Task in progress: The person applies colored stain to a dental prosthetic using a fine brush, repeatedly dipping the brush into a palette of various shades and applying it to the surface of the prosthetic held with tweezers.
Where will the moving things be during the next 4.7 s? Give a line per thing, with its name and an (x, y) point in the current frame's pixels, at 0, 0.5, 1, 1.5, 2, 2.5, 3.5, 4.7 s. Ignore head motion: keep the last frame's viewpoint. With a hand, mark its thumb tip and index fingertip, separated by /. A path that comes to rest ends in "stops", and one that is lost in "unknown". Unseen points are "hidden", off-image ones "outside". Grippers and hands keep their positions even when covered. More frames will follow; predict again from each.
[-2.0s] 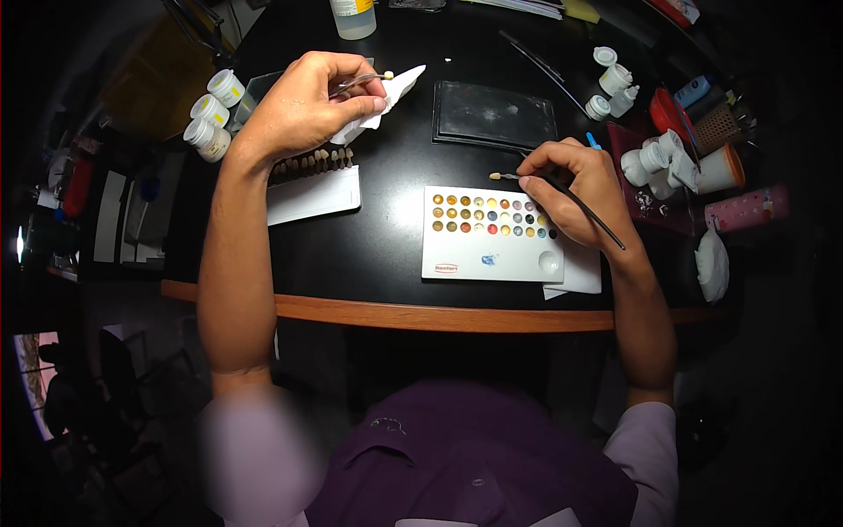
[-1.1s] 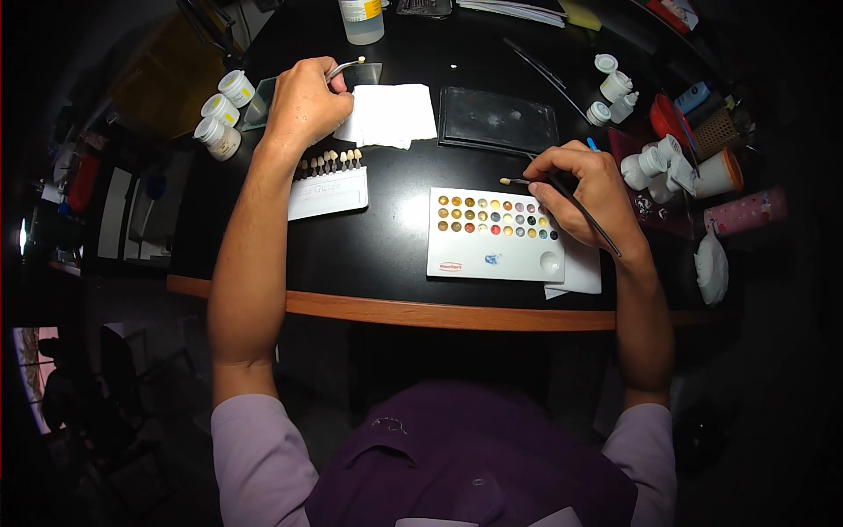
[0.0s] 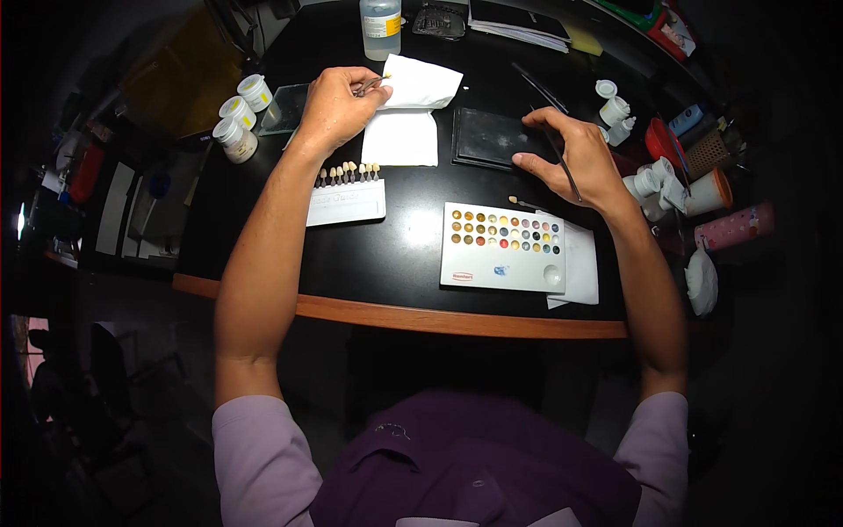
metal tweezers: (370, 83) (385, 89) (420, 101) (418, 104) (429, 106) (432, 112) (404, 93) (420, 98)
small dental crown: (387, 76) (407, 87) (442, 100) (442, 104) (453, 106) (456, 115) (429, 93) (444, 98)
fine black brush: (557, 153) (549, 143) (536, 166) (556, 152) hidden hidden (564, 43) (555, 152)
white paper tissue: (408, 108) (417, 106) (460, 95) (456, 95) (471, 95) (470, 101) (456, 99) (461, 100)
flat black palette lid: (503, 140) (509, 141) (484, 157) (485, 155) (493, 156) (493, 156) (493, 156) (486, 170)
clear dropper bottle with yellow label: (381, 26) (381, 26) (381, 26) (381, 26) (381, 26) (388, 27) (469, 45) (469, 45)
left hand: (390, 87)/(381, 84) (398, 85)/(391, 80) (434, 92)/(424, 98) (432, 94)/(423, 97) (441, 99)/(434, 95) (443, 102)/(438, 99) (420, 86)/(409, 80) (419, 92)/(417, 85)
right hand: (522, 152)/(532, 123) (523, 171)/(518, 110) (504, 185)/(496, 128) (511, 152)/(521, 122) outside outside (513, 31)/(515, 24) (507, 177)/(511, 135)

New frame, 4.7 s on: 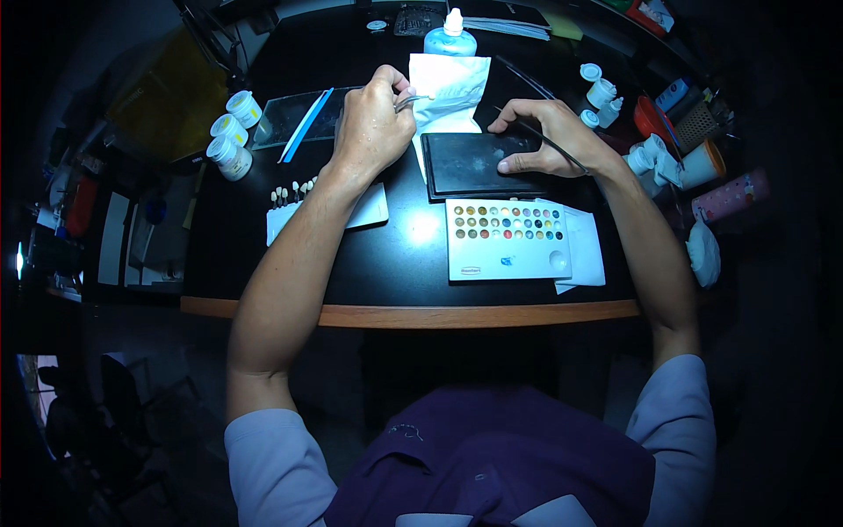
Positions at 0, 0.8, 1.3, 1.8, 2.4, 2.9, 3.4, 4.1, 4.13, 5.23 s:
metal tweezers: (407, 100) (411, 107) (408, 108) (405, 107) (399, 100) (406, 98) (417, 101) (425, 113) (424, 113) (419, 101)
small dental crown: (431, 97) (435, 105) (434, 104) (429, 104) (422, 97) (429, 95) (440, 101) (448, 114) (447, 114) (442, 100)
fine black brush: (545, 140) (557, 173) (587, 176) (602, 190) (554, 161) (565, 168) (551, 90) (548, 62) (547, 56) (578, 56)
clear dropper bottle with yellow label: (450, 40) (450, 40) (450, 40) (450, 40) (450, 40) (450, 40) (450, 40) (450, 40) (452, 46) (471, 39)
single tooth shade tab: (521, 194) (521, 194) (541, 193) (561, 187) hidden hidden (576, 187) stops
left hand: (406, 94)/(403, 87) (411, 96)/(407, 95) (409, 95)/(405, 94) (409, 96)/(403, 95) (400, 89)/(394, 91) (409, 90)/(404, 89) (413, 96)/(408, 93) (428, 109)/(416, 97) (430, 110)/(417, 97) (418, 104)/(396, 79)
right hand: (502, 169)/(501, 127) (512, 183)/(526, 160) (546, 190)/(567, 155) (564, 184)/(586, 162) (505, 171)/(530, 145) (517, 186)/(542, 156) (499, 86)/(513, 80) (488, 57)/(503, 56) (484, 43)/(500, 44) (529, 27)/(560, 39)

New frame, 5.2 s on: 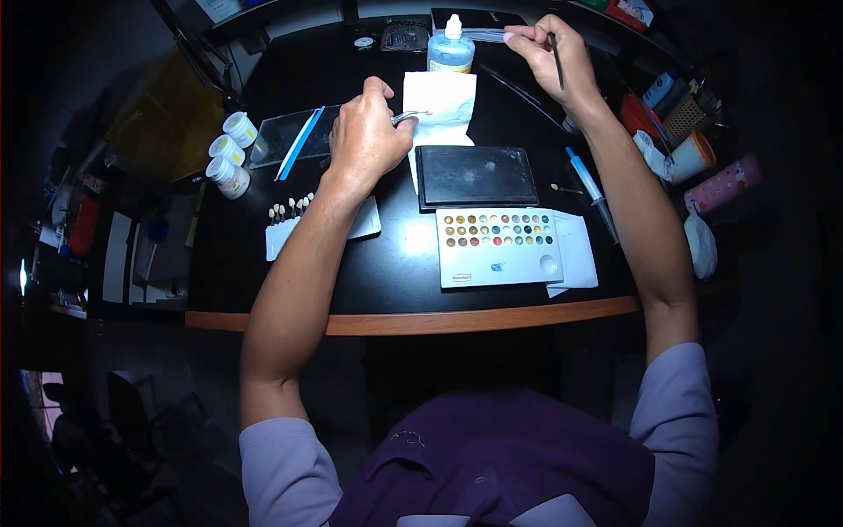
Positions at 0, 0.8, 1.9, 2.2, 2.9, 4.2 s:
metal tweezers: (406, 116) (411, 107) (364, 161) (374, 134) (440, 144) (389, 112)
small dental crown: (428, 113) (433, 105) (383, 164) (391, 133) (457, 153) (404, 118)
fine black brush: (556, 59) (593, 196) (583, 190) (577, 188) (532, 161) (491, 138)
single tooth shade tab: (564, 188) (559, 189) (547, 175) (547, 175) (470, 146) (427, 123)
left hand: (405, 119)/(382, 96) (405, 109)/(410, 104) (357, 219)/(341, 181) (375, 167)/(360, 155) (458, 147)/(465, 126) (387, 111)/(389, 113)
right hand: (507, 35)/(538, 44) (568, 184)/(591, 174) (553, 172)/(579, 165) (553, 172)/(576, 164) (477, 137)/(513, 143) (449, 116)/(485, 120)

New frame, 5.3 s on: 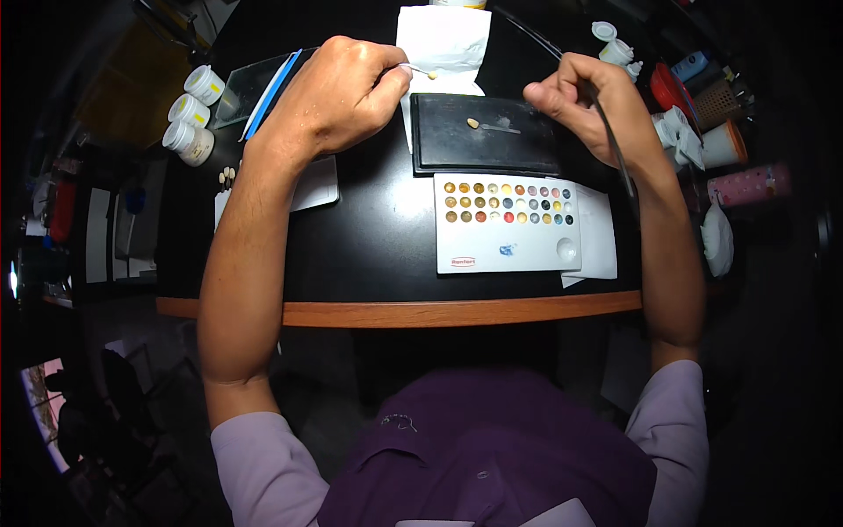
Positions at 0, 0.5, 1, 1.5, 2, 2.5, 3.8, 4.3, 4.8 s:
metal tweezers: (412, 67) (433, 72) (450, 83) (444, 84) (446, 87) (472, 118) (495, 142) (495, 142) (451, 82)
small dental crown: (432, 76) (451, 79) (467, 94) (462, 94) (463, 96) (486, 128) (506, 154) (506, 154) (463, 90)
fine black brush: (607, 132) (591, 155) (582, 169) (576, 176) (582, 166) (600, 179) (597, 209) (597, 208) (599, 187)
left hand: (396, 63)/(394, 67) (412, 72)/(405, 75) (426, 85)/(418, 88) (421, 85)/(417, 84) (421, 90)/(421, 87) (457, 122)/(470, 109) (473, 142)/(495, 122) (475, 144)/(495, 124) (434, 86)/(450, 70)
right hand: (527, 87)/(572, 103) (535, 160)/(524, 155) (521, 181)/(516, 174) (514, 189)/(510, 180) (524, 183)/(520, 177) (538, 164)/(551, 150) (531, 171)/(559, 174) (532, 174)/(560, 177) (539, 177)/(543, 164)

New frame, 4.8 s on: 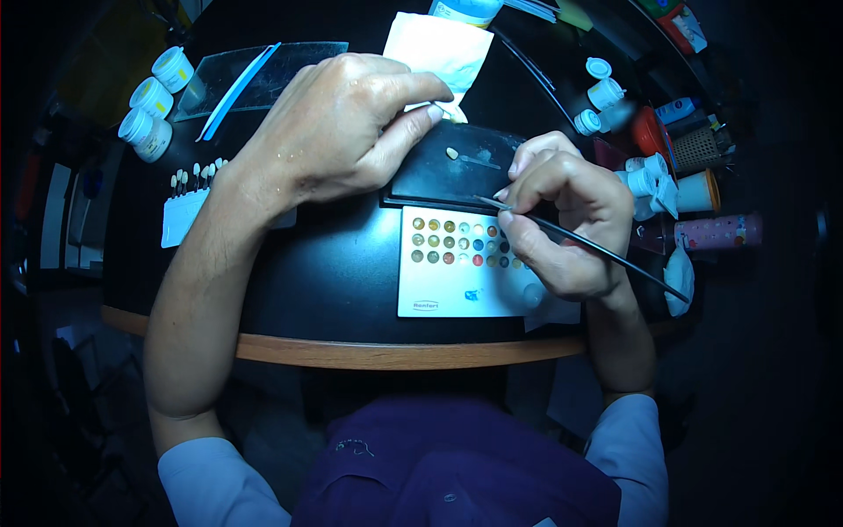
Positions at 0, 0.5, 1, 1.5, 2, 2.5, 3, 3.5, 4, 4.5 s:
metal tweezers: (435, 105) (442, 108) (442, 110) (478, 166) (486, 182) stops
small dental crown: (447, 116) (456, 120) (456, 122) (490, 180) (495, 196) stops
fine black brush: (578, 240) (558, 244) (565, 237) (582, 269) (584, 276) stops
left hand: (417, 107)/(436, 92) (412, 108)/(427, 94) (413, 113)/(425, 99) (454, 163)/(492, 142) (457, 177)/(487, 157) (460, 179)/(489, 157) (457, 179)/(485, 157) (459, 179)/(482, 158) stops
right hand: (516, 222)/(523, 209) (499, 244)/(494, 229) (503, 240)/(503, 227) (522, 219)/(549, 223) (521, 222)/(551, 226) (521, 223)/(551, 228) (520, 225)/(550, 229) (521, 224)/(551, 232) (531, 223)/(553, 232) (522, 230)/(554, 234)

